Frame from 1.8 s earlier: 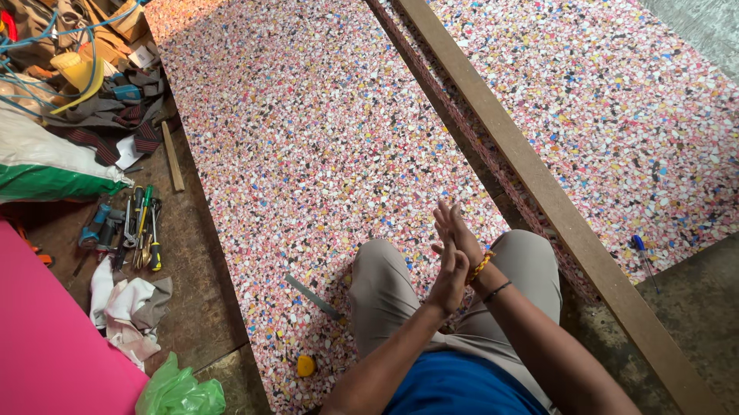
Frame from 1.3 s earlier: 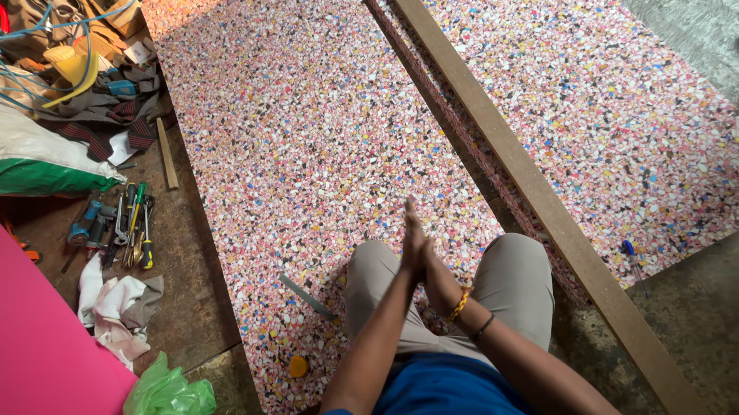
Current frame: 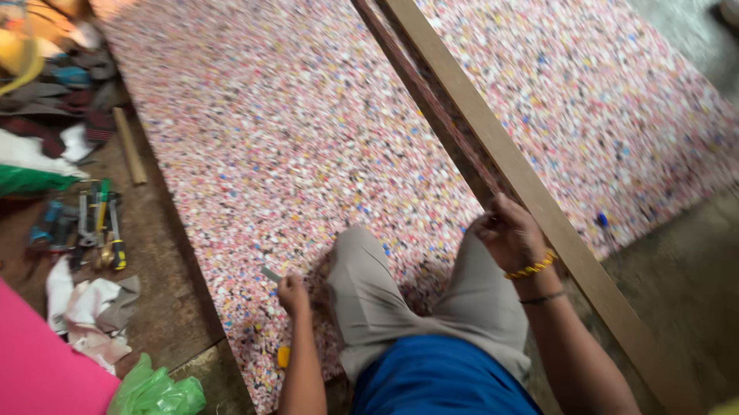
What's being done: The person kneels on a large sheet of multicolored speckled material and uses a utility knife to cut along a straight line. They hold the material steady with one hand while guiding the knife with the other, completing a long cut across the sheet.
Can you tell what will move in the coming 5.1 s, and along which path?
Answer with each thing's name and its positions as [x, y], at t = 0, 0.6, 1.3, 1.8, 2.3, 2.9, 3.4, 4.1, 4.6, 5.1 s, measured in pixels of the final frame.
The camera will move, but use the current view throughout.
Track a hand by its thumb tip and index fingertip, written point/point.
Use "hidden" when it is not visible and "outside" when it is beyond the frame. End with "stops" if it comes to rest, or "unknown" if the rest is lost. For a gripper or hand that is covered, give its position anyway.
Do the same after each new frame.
long-bladed knife with yellow handle: [277, 280] [301, 285] [287, 286] [289, 286] [290, 288] [290, 275] [301, 273] [298, 266] [308, 283] [308, 282]
left hand: [293, 270]/[297, 273] [327, 299]/[322, 313] [318, 291]/[309, 302] [326, 301]/[320, 310] [326, 302]/[319, 311] [326, 297]/[317, 298] [325, 287]/[317, 292] [315, 284]/[306, 295] [326, 304]/[318, 312] [328, 301]/[322, 310]
right hand: [502, 195]/[494, 203] [524, 264]/[480, 296] [570, 215]/[558, 209] [506, 321]/[512, 329] [515, 291]/[522, 287] [507, 291]/[513, 292] [511, 310]/[518, 308] [511, 308]/[518, 307] [507, 294]/[513, 304] [496, 295]/[494, 302]

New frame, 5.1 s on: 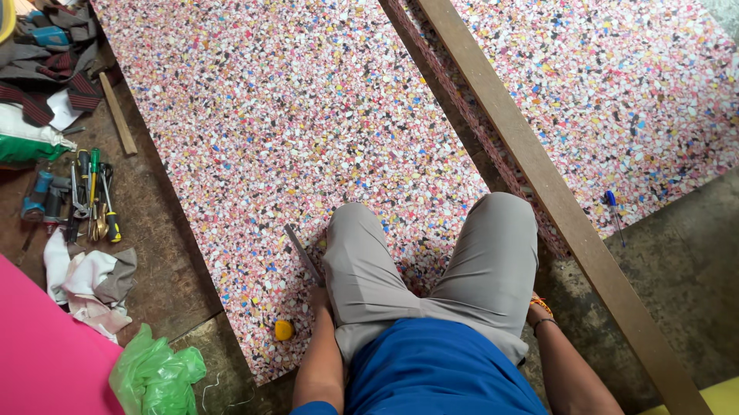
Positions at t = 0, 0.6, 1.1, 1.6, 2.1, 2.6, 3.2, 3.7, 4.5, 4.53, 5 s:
long-bladed knife with yellow handle: [306, 258] [304, 261] [272, 232] [358, 168] [384, 174] [408, 182] [435, 203] [442, 216] stops
left hand: [328, 276]/[321, 285] [328, 274]/[322, 282] [301, 253]/[299, 256] [364, 222]/[370, 234] [387, 234]/[391, 233] [390, 236]/[392, 239] [405, 244]/[404, 241] [405, 246]/[405, 251] [406, 247]/[405, 244] [406, 247]/[405, 243] [411, 252]/[402, 243]
right hand: [499, 275]/[496, 281] [498, 277]/[494, 278] [519, 258]/[525, 257] [521, 190]/[515, 192] [436, 213]/[430, 210] [422, 228]/[417, 220] [424, 216]/[424, 219] [487, 167]/[486, 175] [510, 164]/[504, 164] stops

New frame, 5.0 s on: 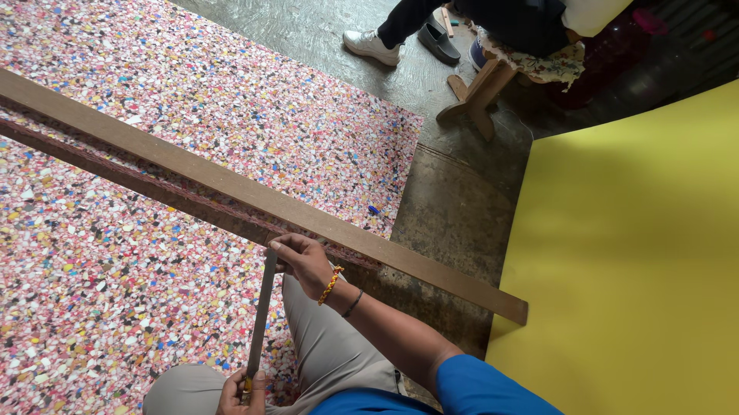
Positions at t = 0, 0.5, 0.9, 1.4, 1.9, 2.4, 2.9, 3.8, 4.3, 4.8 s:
long-bladed knife with yellow handle: [261, 323] [256, 326] [253, 325] [251, 330] [242, 334] [241, 335] [236, 344] [210, 358] [209, 308] [333, 225]
left hand: [261, 371]/[248, 370] [253, 372]/[237, 377] [247, 374]/[229, 373] [247, 376]/[232, 379] [237, 379]/[221, 382] [229, 393]/[216, 390] [218, 408]/[199, 402] outside [207, 365]/[236, 351] [226, 382]/[230, 370]
right hand: [276, 245]/[271, 247] [270, 251]/[272, 257] [269, 254]/[288, 264] [268, 259]/[275, 261] [269, 266]/[265, 266] [276, 265]/[268, 264] [277, 263]/[271, 268] [277, 247]/[275, 257] [246, 343]/[233, 340] [335, 273]/[332, 264]

